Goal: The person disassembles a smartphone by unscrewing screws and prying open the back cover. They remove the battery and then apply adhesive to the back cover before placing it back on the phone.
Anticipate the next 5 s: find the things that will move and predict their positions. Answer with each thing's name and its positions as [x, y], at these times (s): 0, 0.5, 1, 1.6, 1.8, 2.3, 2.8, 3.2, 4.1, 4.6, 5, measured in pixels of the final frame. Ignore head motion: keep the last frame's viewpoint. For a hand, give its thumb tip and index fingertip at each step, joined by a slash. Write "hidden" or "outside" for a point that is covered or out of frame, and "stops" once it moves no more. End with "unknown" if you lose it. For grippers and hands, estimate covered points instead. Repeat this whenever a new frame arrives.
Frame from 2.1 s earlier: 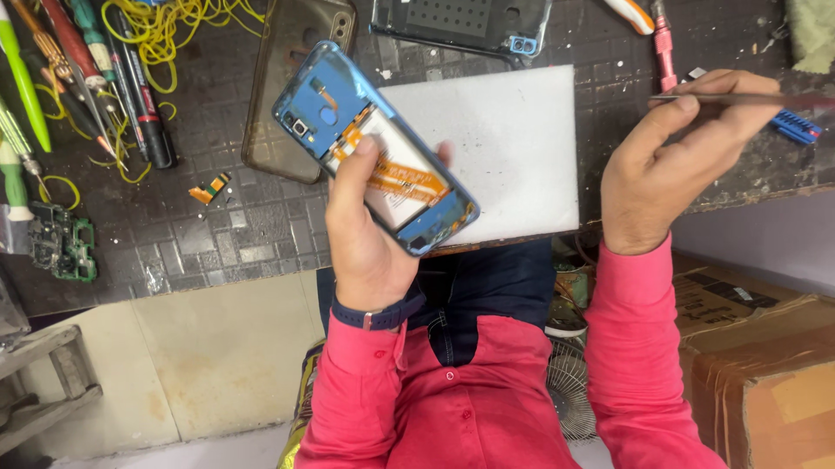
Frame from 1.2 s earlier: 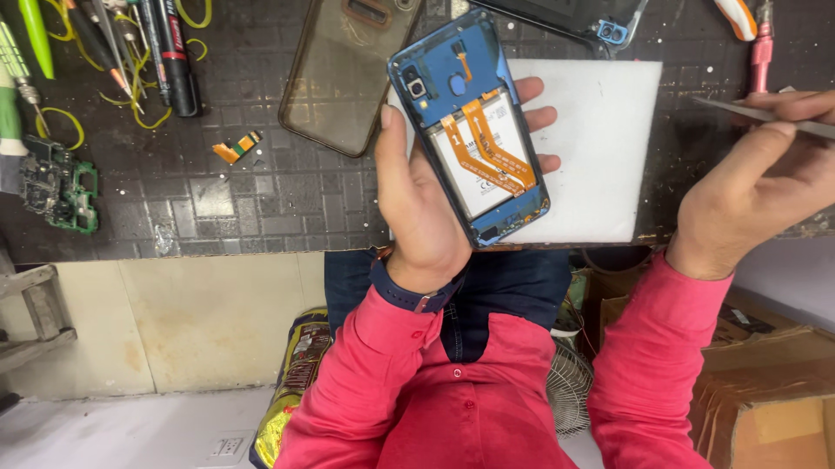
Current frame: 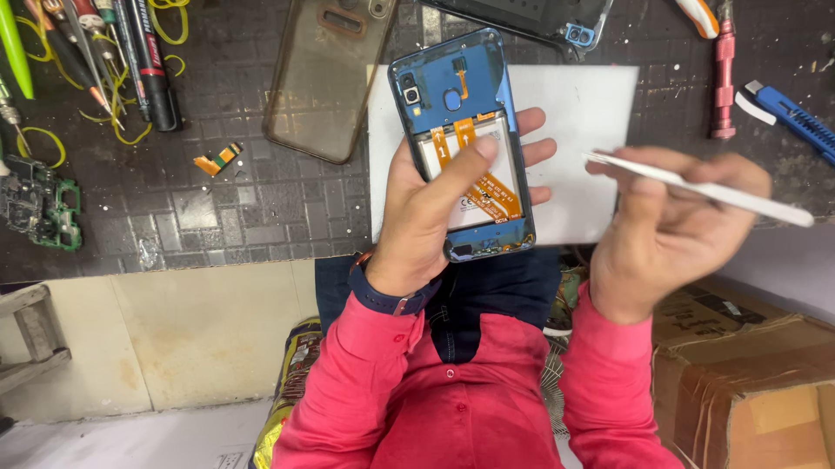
blue smartphone with exposed battery: [462, 145] [422, 136] [421, 130] [416, 132] [412, 133] [409, 128] [420, 128] [417, 133] stops
metal tweezers: [699, 188] [617, 207] [599, 243] [558, 253] [550, 252] [539, 248] [561, 254] [569, 247] [550, 246] [574, 253] [563, 250]
left hand: [483, 142]/[503, 96] [459, 135]/[444, 90] [460, 130]/[445, 91] [455, 129]/[446, 96] [450, 129]/[442, 94] [448, 126]/[434, 89] [456, 128]/[442, 89] [460, 130]/[446, 94] [454, 131]/[445, 97] stops
right hand: [645, 166]/[690, 176] [581, 196]/[619, 199] [559, 215]/[609, 227] [525, 228]/[566, 238] [520, 226]/[553, 237] [514, 220]/[539, 231] [528, 224]/[584, 234] [533, 222]/[579, 220] [517, 213]/[545, 226] [533, 230]/[572, 229] [524, 223]/[561, 226]

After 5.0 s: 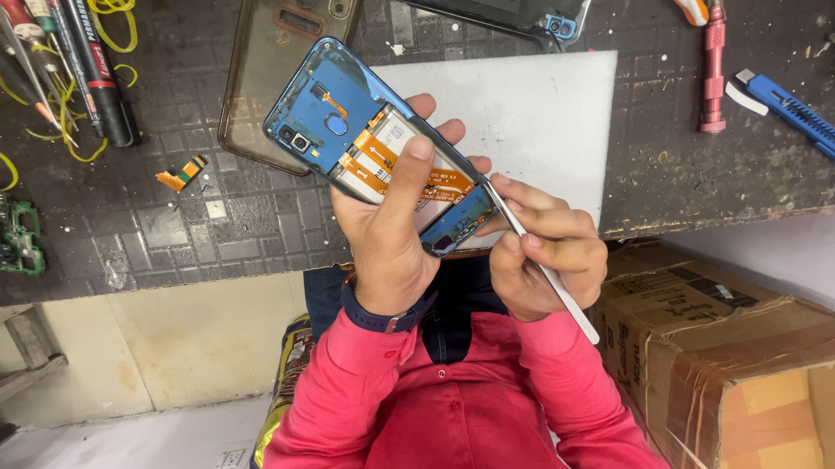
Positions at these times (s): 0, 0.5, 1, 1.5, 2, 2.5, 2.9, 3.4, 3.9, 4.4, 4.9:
metal tweezers: [541, 261] [571, 250] [574, 244] [583, 239] [586, 210] [594, 202] [605, 172] [596, 150] [599, 139] [602, 124] [574, 131]
right hand: [501, 232]/[539, 235] [534, 244]/[558, 216] [536, 239]/[550, 215] [539, 218]/[582, 212] [543, 196]/[682, 195] [550, 192]/[578, 191] [558, 187]/[581, 172] [566, 162]/[576, 137] [577, 150]/[597, 144] [584, 142]/[607, 118] [606, 139]/[620, 139]

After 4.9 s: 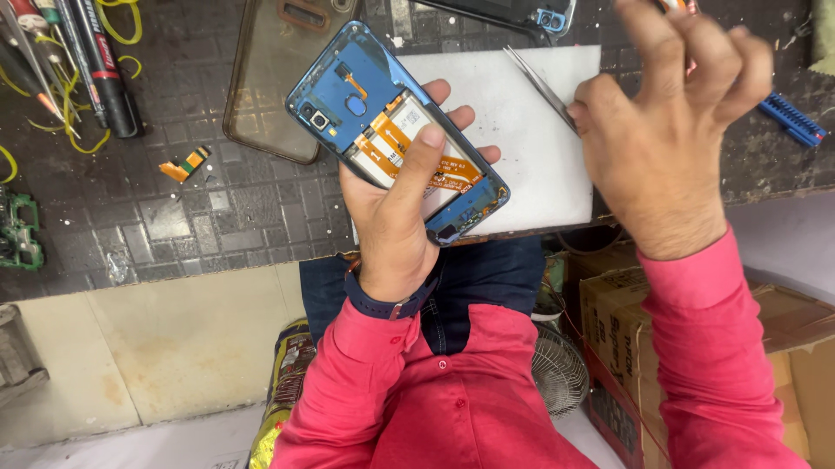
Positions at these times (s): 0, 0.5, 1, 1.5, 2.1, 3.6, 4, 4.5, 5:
metal tweezers: [568, 117] [588, 95] [535, 175] [526, 174] [511, 176] [518, 177] [524, 179] stops
left hand: [433, 130]/[418, 84] [436, 130]/[418, 83] [442, 128]/[423, 82] [443, 124]/[425, 80] [445, 128]/[424, 80] stops
right hand: [597, 123]/[610, 123] [579, 113]/[586, 94] [533, 170]/[540, 159] [529, 173]/[531, 160] [533, 181]/[523, 177] [540, 169]/[527, 162] [532, 176]/[545, 169] [545, 177]/[531, 163] [544, 177]/[538, 166]

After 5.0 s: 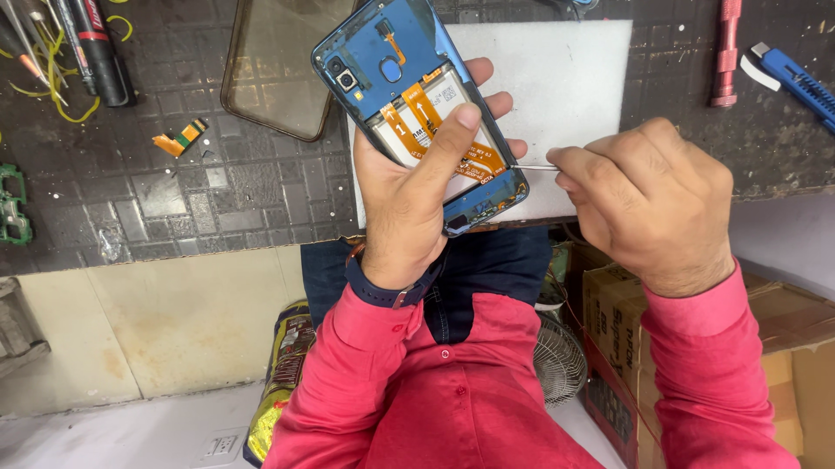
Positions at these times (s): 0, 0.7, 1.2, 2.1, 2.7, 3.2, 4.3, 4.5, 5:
right hand: [564, 168]/[559, 156] [565, 164]/[556, 153] [556, 166]/[566, 150] [639, 136]/[622, 123] [564, 126]/[595, 166] [561, 110]/[560, 104] [611, 122]/[638, 109] [633, 114]/[642, 124] [601, 117]/[605, 93]

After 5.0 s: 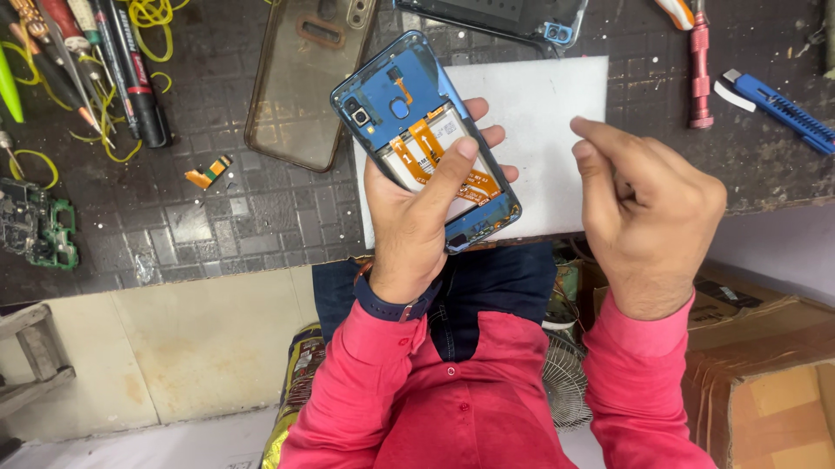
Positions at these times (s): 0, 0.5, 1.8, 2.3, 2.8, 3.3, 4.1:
blue smartphone with exposed battery: [425, 142] [422, 147] [473, 168] [429, 143] stops
left hand: [466, 144]/[454, 95] [461, 143]/[452, 97] [392, 154]/[466, 100] [358, 139]/[452, 96] [367, 150]/[449, 98] [368, 147]/[454, 97] [357, 137]/[452, 89]
right hand: [587, 142]/[588, 121] [504, 190]/[516, 186] [544, 166]/[519, 192] [500, 171]/[512, 164] [434, 211]/[429, 192] [429, 205]/[420, 188] [426, 203]/[413, 181]

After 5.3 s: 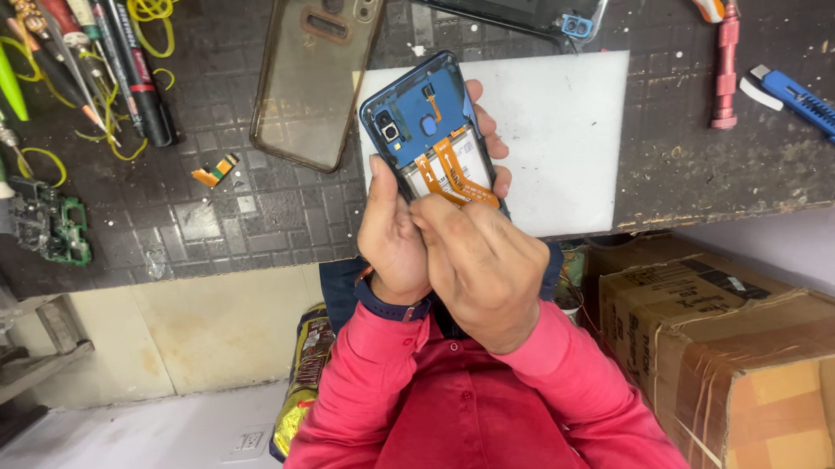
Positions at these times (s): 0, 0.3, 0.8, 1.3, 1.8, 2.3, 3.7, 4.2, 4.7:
left hand: [366, 151]/[456, 103] [371, 153]/[458, 102] [368, 153]/[457, 100] [370, 157]/[452, 103] [385, 174]/[453, 110] [392, 184]/[450, 109] [384, 181]/[441, 105] [388, 187]/[438, 107] [375, 180]/[437, 104]
right hand: [427, 213]/[425, 203] [429, 210]/[425, 200] [430, 212]/[426, 202] [447, 221]/[453, 210] [439, 220]/[446, 204] [430, 220]/[453, 217] [449, 218]/[455, 198] [440, 222]/[455, 214] [439, 212]/[452, 209]

